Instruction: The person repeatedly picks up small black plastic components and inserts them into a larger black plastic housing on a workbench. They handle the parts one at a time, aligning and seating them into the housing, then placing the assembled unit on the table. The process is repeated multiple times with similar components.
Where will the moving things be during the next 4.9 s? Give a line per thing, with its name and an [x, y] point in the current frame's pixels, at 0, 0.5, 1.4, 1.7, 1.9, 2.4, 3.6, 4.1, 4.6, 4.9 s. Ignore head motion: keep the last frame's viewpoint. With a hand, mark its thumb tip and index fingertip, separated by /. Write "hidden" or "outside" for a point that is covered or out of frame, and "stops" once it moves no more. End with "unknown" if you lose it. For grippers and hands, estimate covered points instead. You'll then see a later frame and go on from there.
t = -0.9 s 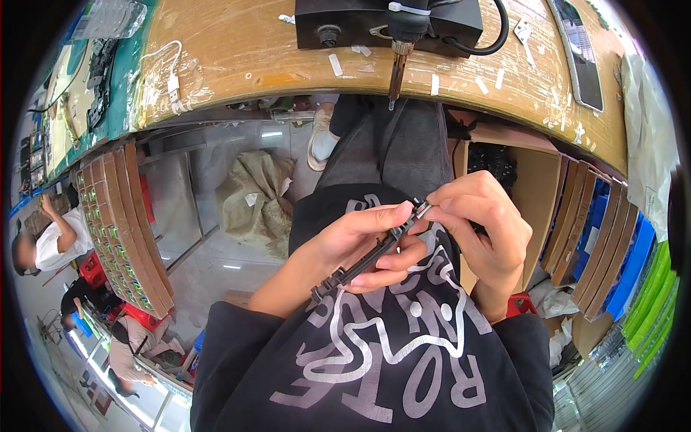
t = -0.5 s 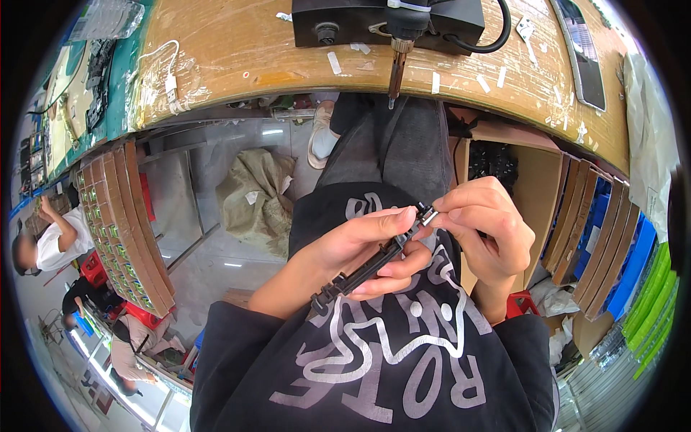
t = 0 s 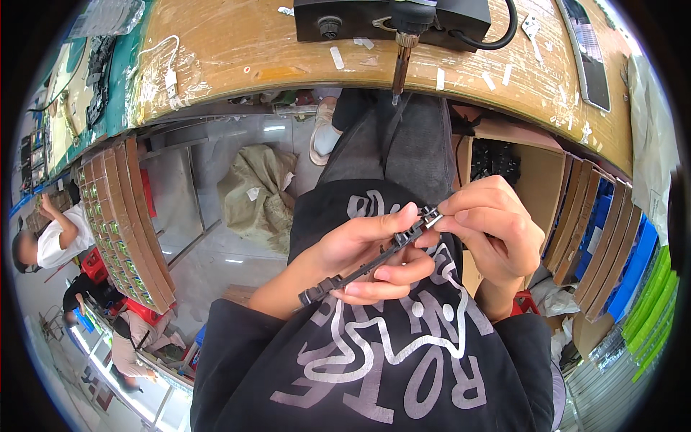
black plastic housing: [370, 260] [374, 266] [382, 183] [387, 183] [390, 187] [391, 183] [392, 182] [388, 176] stops
left hand: [408, 204]/[422, 245] [407, 202]/[436, 248] [377, 137]/[381, 125] [384, 135]/[391, 122] [386, 136]/[390, 122] [386, 131]/[392, 113] [388, 132]/[386, 129] [383, 129]/[383, 121] [386, 127]/[385, 119] [387, 128]/[386, 114]
right hand: [440, 222]/[464, 210] [434, 226]/[457, 209] [405, 193]/[404, 171] [404, 194]/[403, 177] [407, 199]/[405, 178] [407, 220]/[406, 173] [407, 222]/[406, 175] [406, 214]/[403, 169] stops

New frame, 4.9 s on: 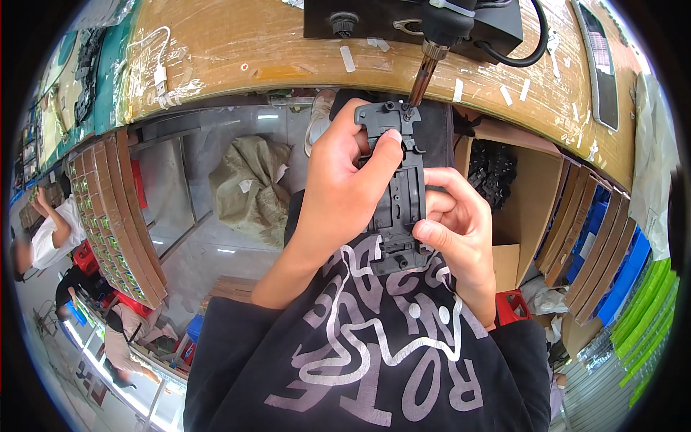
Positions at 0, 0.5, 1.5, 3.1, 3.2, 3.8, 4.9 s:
left hand: [397, 137]/[396, 121] [398, 134]/[397, 119] [392, 140]/[389, 132] [225, 82]/[198, 68] [227, 79]/[200, 65] [231, 63]/[205, 49] [259, 222]/[246, 222]
right hand: [412, 225]/[412, 177] [415, 222]/[411, 176] [408, 226]/[409, 181] [572, 134]/[588, 126] [570, 123]/[586, 115] [551, 92]/[562, 79] [268, 248]/[251, 247]

